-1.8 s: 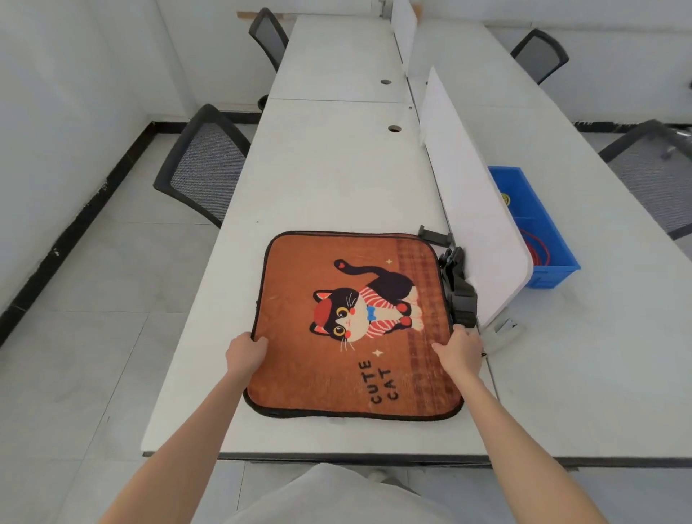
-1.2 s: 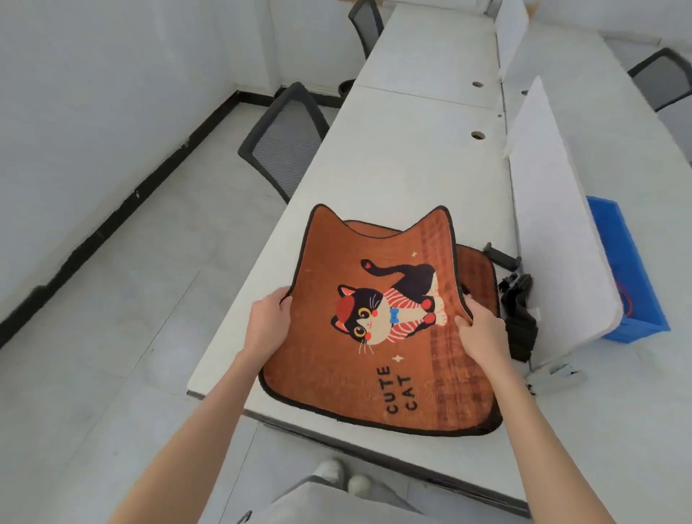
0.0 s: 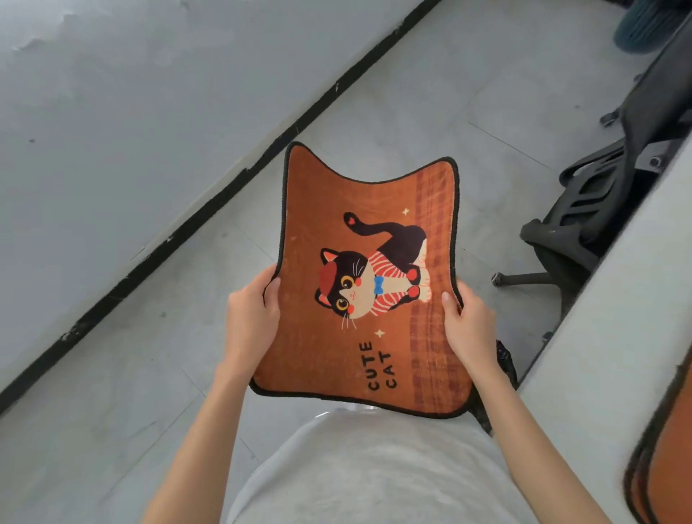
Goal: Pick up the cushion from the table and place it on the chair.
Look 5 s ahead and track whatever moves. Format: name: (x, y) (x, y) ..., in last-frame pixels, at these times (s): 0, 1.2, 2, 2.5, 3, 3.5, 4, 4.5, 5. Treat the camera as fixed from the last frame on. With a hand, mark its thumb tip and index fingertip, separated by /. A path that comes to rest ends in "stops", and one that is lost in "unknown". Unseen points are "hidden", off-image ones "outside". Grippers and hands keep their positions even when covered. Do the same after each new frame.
orange cat-print cushion: (368, 290) outside outside outside outside outside outside stops
left hand: (274, 277)/(280, 260) outside outside outside outside outside outside outside outside
right hand: (447, 291)/(444, 272) outside outside outside outside outside outside outside outside

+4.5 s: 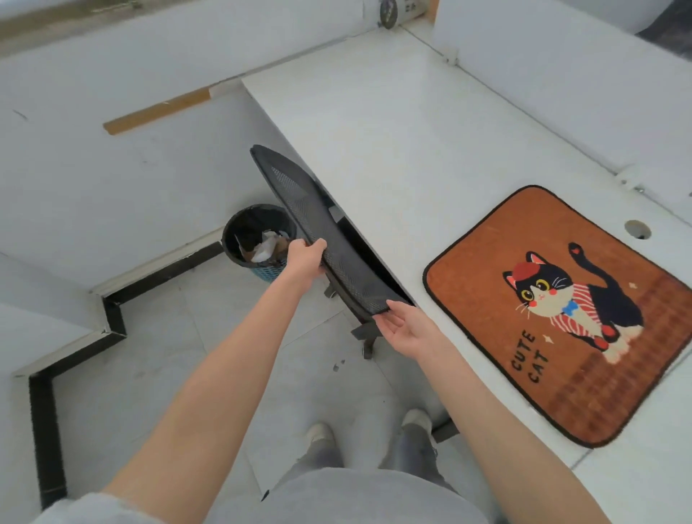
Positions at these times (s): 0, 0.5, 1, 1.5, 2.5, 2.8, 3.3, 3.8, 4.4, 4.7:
orange cat-print cushion: (564, 306) (564, 306) (564, 306) (564, 306) (564, 306) (546, 302) (540, 306) (444, 258) (298, 306) (299, 311)
black mesh office chair: (330, 248) (325, 279) (307, 315) (256, 340) (233, 354) stops
left hand: (325, 245)/(326, 245) (293, 289)/(294, 289) (213, 337)/(215, 339) (103, 374)/(103, 381) (375, 295)/(380, 279) (474, 255)/(467, 240) (484, 245)/(465, 221) (391, 209)/(385, 209) (234, 310)/(237, 313) (234, 323)/(239, 327)
right hand: (383, 304)/(380, 303) (381, 341)/(373, 338) (316, 408)/(310, 396) (219, 451)/(223, 431) (491, 379)/(484, 367) (641, 350)/(643, 350) (633, 351)/(667, 357) (527, 239)/(519, 227) (326, 258)/(322, 252) (337, 273)/(335, 265)

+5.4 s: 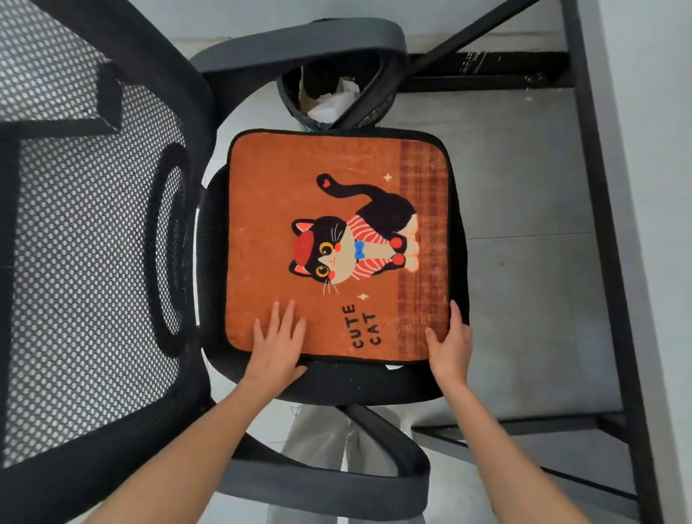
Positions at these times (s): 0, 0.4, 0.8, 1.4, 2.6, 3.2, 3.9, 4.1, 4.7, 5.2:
orange cat-print cushion: (339, 245) (340, 247) (339, 259) (330, 294) stops
left hand: (305, 364)/(301, 316) (291, 351)/(304, 339) (304, 368)/(305, 354) (343, 427)/(362, 401) unknown
right hand: (431, 326)/(455, 300) (437, 330)/(454, 302) (441, 344)/(454, 313) (525, 475)/(510, 425) outside unknown

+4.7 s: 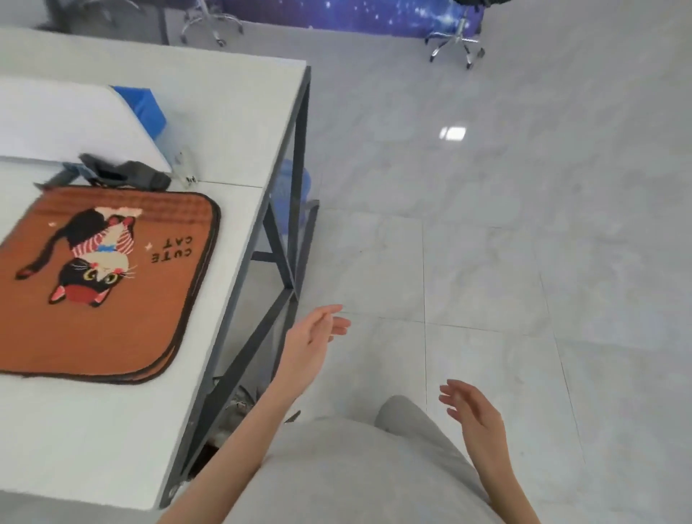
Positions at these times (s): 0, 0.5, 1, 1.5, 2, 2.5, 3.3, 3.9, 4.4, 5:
orange cat-print cushion: (97, 276) (97, 276) (97, 276) (114, 270) (115, 267) (103, 265) outside outside outside outside
left hand: (329, 314)/(345, 310) (282, 320)/(287, 301) (130, 318)/(129, 304) (65, 346)/(48, 367) (34, 330)/(20, 339) outside outside unknown
right hand: (457, 394)/(443, 386) (334, 215)/(325, 216) (214, 209)/(204, 216) (155, 210)/(150, 201) (147, 204)/(152, 192) (123, 193)/(131, 195) outside outside unknown

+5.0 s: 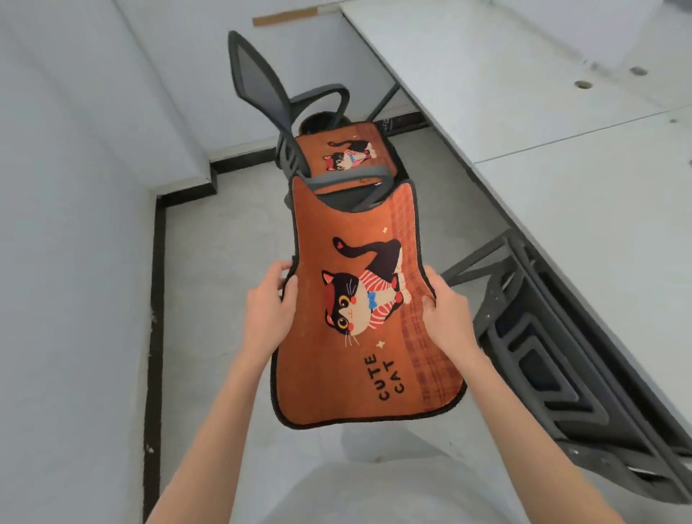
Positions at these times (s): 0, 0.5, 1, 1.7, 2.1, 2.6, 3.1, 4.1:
orange cat-print cushion: (360, 305) (431, 179) (523, 147) (537, 181) (535, 169) (550, 170) stops
black mesh office chair: (562, 367) (562, 367) (562, 367) (562, 367) (562, 367) (552, 411) (563, 432) (448, 426)
left hand: (293, 272)/(296, 262) (393, 106)/(398, 101) (505, 47)/(514, 50) (512, 108)/(520, 94) (537, 126)/(552, 121) (550, 212)/(569, 228) (498, 268)/(527, 285) (337, 295)/(359, 323)
right hand: (429, 293)/(415, 261) (482, 145)/(487, 130) (573, 116)/(589, 107) (588, 175)/(604, 177) (590, 177)/(612, 185) (578, 282)/(603, 307) (557, 316)/(559, 317) (379, 372)/(377, 363)

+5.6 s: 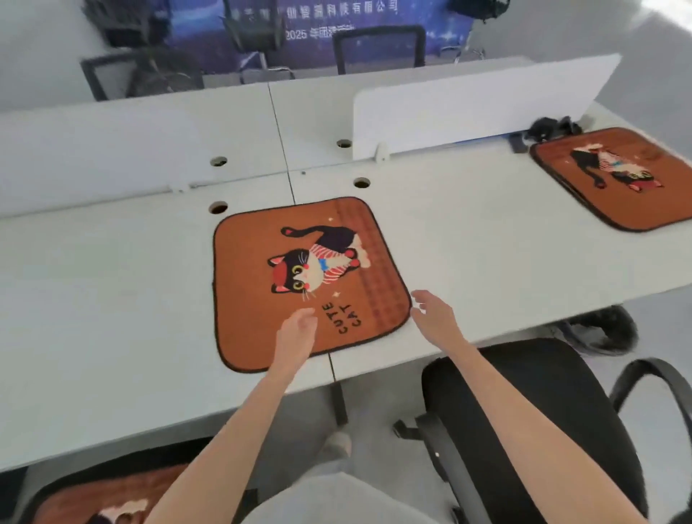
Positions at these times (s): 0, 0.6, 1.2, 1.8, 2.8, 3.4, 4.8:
orange cat-print cushion: (308, 276) (315, 284) (442, 331) (560, 439) (518, 431) (535, 428) (516, 431)
left hand: (313, 319)/(319, 312) (234, 290)/(208, 287) (385, 256)/(385, 256) (538, 399)/(536, 392) (518, 369)/(518, 347) (518, 362)/(513, 364) (478, 368)/(484, 358)
right hand: (413, 311)/(409, 297) (373, 267)/(396, 261) (547, 351)/(555, 345) (675, 464)/(683, 456) (561, 507)/outside (632, 497)/(637, 496) (560, 523)/outside

